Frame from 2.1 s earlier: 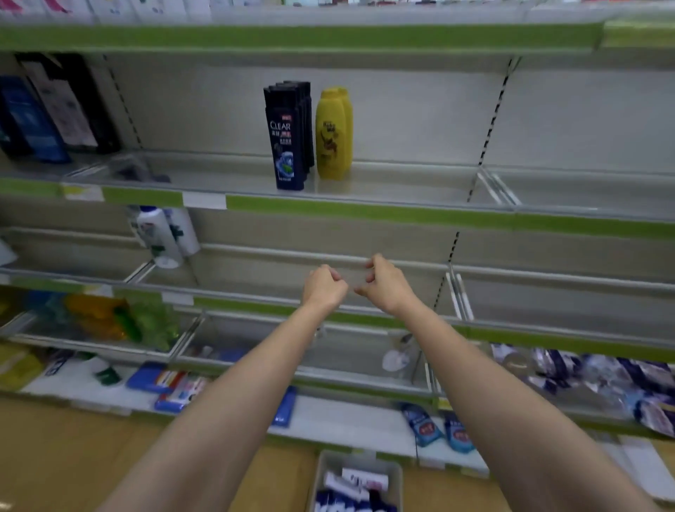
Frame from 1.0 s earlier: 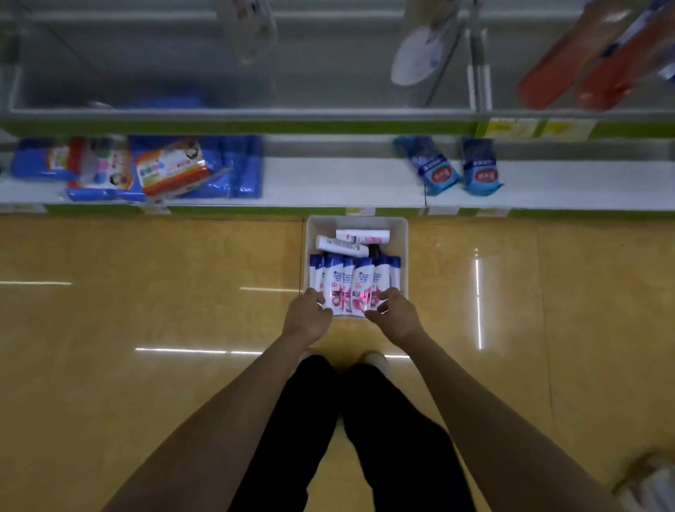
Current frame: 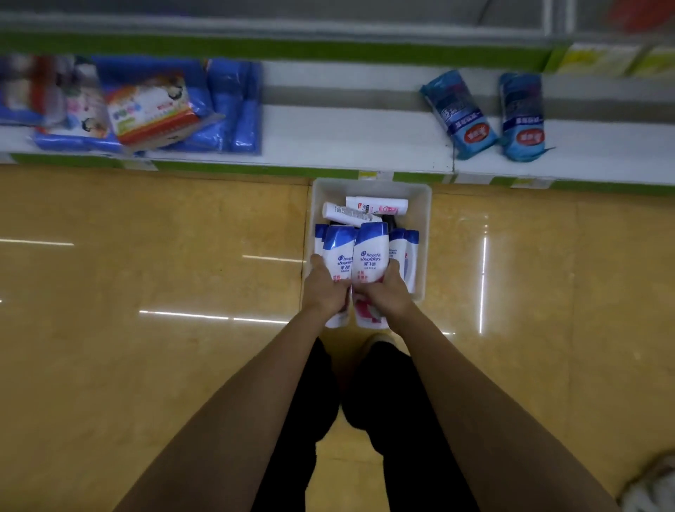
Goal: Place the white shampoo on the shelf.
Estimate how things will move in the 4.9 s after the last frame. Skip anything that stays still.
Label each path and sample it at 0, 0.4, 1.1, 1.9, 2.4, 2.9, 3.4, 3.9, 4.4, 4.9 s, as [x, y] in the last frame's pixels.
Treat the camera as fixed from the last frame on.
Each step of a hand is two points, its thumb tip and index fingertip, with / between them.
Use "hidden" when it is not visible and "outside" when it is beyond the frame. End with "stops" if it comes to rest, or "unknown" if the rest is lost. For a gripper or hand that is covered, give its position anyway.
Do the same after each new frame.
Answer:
white shampoo bottle with blue cap: [339, 274] [315, 232] hidden hidden hidden hidden hidden hidden hidden hidden
white shampoo bottle with blue cap: [370, 273] [389, 226] hidden hidden hidden hidden hidden hidden hidden hidden
left hand: [348, 280]/[327, 261] [331, 251]/[300, 220] unknown
right hand: [353, 282]/[374, 266] [354, 253]/[383, 215] unknown

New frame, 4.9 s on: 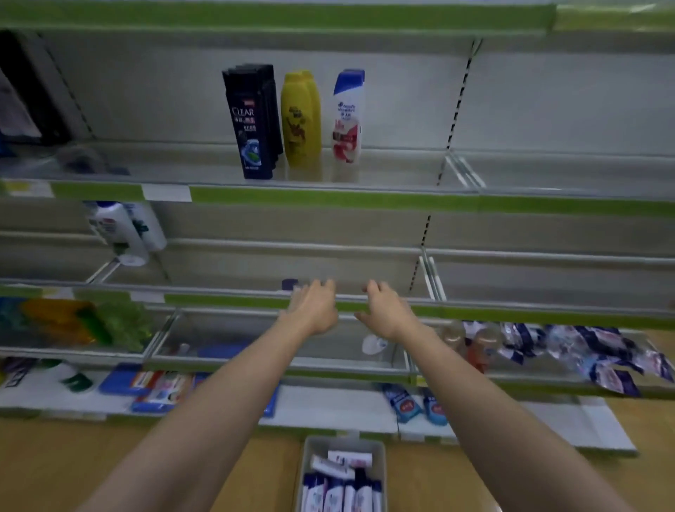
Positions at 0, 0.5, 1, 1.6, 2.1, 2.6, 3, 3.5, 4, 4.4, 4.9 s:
white shampoo bottle with blue cap: [315, 498] [315, 498] [315, 498] [317, 503] [328, 504] [325, 483] [322, 450] [327, 362] [332, 267] [325, 219] [329, 131]
white shampoo bottle with blue cap: [363, 500] [363, 500] [363, 500] [363, 508] outside [364, 487] [359, 453] [368, 369] [394, 275] [390, 225] [377, 138]
left hand: [332, 306]/[328, 285] [324, 417]/[322, 395] outside/[318, 499] [326, 507]/[311, 496] [334, 501]/[321, 484] [337, 476]/[321, 463] [336, 445]/[320, 429] [343, 359]/[329, 346] [353, 263]/[336, 246] [344, 213]/[329, 196] [343, 123]/[333, 109]
right hand: [355, 310]/[366, 287] [355, 419]/[365, 400] outside/[364, 496] [351, 508]/[373, 500] [354, 511]/[369, 499] [352, 485]/[369, 477] [345, 453]/[357, 446] [352, 372]/[369, 357] [373, 277]/[392, 262] [363, 227]/[378, 212] [363, 135]/[385, 122]

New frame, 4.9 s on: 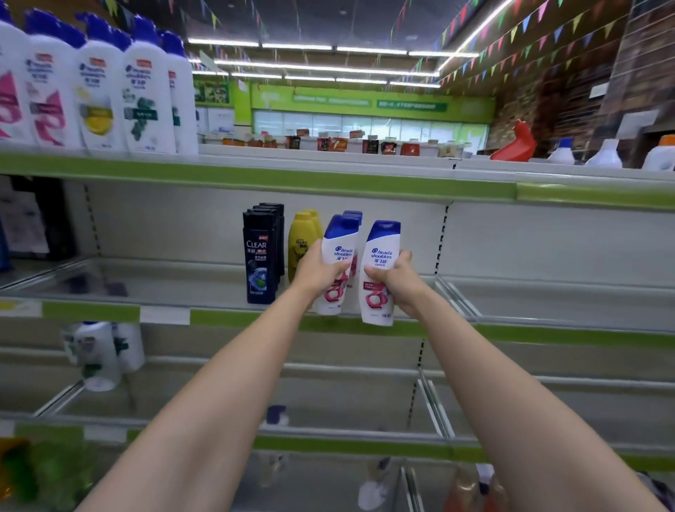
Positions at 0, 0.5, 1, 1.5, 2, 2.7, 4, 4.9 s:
white shampoo bottle with blue cap: [380, 272] [379, 264] [376, 264] [356, 264] stops
left hand: [349, 259]/[340, 247] [353, 258]/[351, 260] [345, 285]/[335, 271] [340, 280]/[334, 268] [321, 276]/[322, 266] [324, 395]/[322, 375] outside outside
right hand: [367, 269]/[386, 259] [369, 263]/[387, 252] [371, 279]/[385, 262] [353, 280]/[367, 262] [346, 283]/[370, 264] [352, 406]/[366, 375] outside outside

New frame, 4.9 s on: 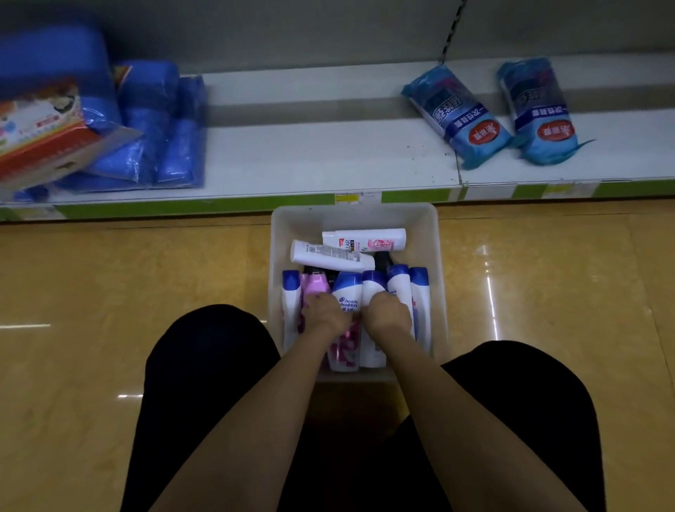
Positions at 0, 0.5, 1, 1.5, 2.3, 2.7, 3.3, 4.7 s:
white shampoo bottle with blue cap: [346, 320] [345, 312] [303, 312] hidden hidden hidden hidden hidden
left hand: [365, 312]/[331, 304] [363, 307]/[331, 287] [334, 290]/[285, 259] unknown
right hand: [377, 306]/[379, 303] [353, 302]/[382, 286] [329, 327]/[369, 291] unknown

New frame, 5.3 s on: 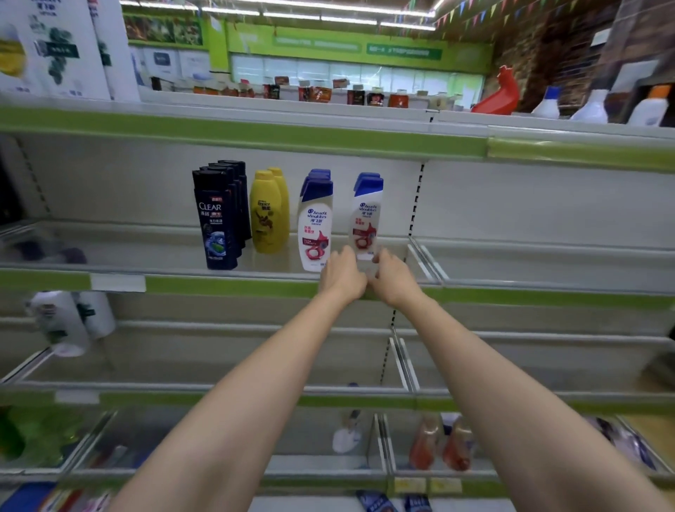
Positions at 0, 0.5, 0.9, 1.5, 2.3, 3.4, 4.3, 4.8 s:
white shampoo bottle with blue cap: hidden outside outside outside outside outside [341, 371] [368, 243]
white shampoo bottle with blue cap: hidden outside outside outside outside outside [383, 382] [410, 255]
left hand: [356, 277]/[352, 259] [301, 387]/[299, 369] outside/[291, 504] outside outside outside [347, 377]/[332, 363] [382, 246]/[364, 232]
right hand: [364, 278]/[375, 257] [323, 389]/[345, 364] outside/[335, 493] outside outside outside [354, 408]/[361, 379] [396, 257]/[403, 254]

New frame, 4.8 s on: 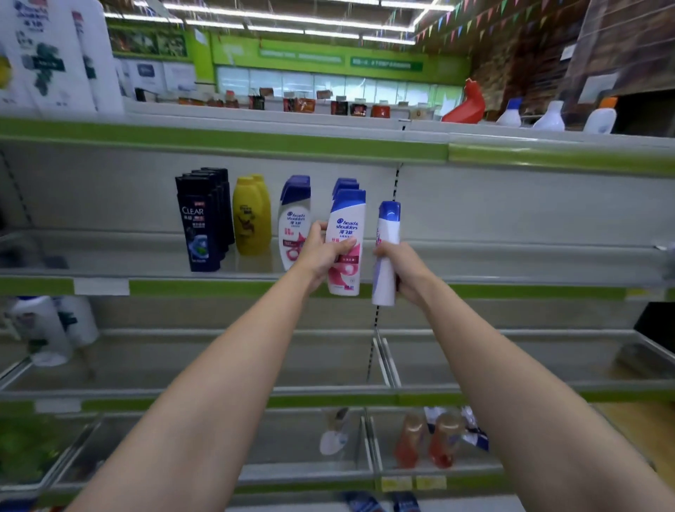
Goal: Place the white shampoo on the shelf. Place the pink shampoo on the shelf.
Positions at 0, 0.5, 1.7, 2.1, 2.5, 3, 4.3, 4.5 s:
white shampoo bottle with blue cap: [386, 253] [378, 237] [356, 234] [359, 235] [369, 238] [369, 238] hidden hidden
left hand: [356, 243]/[340, 231] [353, 231]/[338, 218] [340, 247]/[340, 245] [330, 257]/[327, 243] [297, 339]/[299, 323] [274, 480]/[275, 465] outside outside
right hand: [369, 253]/[376, 251] [362, 238]/[382, 224] [354, 237]/[366, 231] [345, 255]/[364, 247] [314, 338]/[343, 320] [296, 482]/[320, 460] outside outside

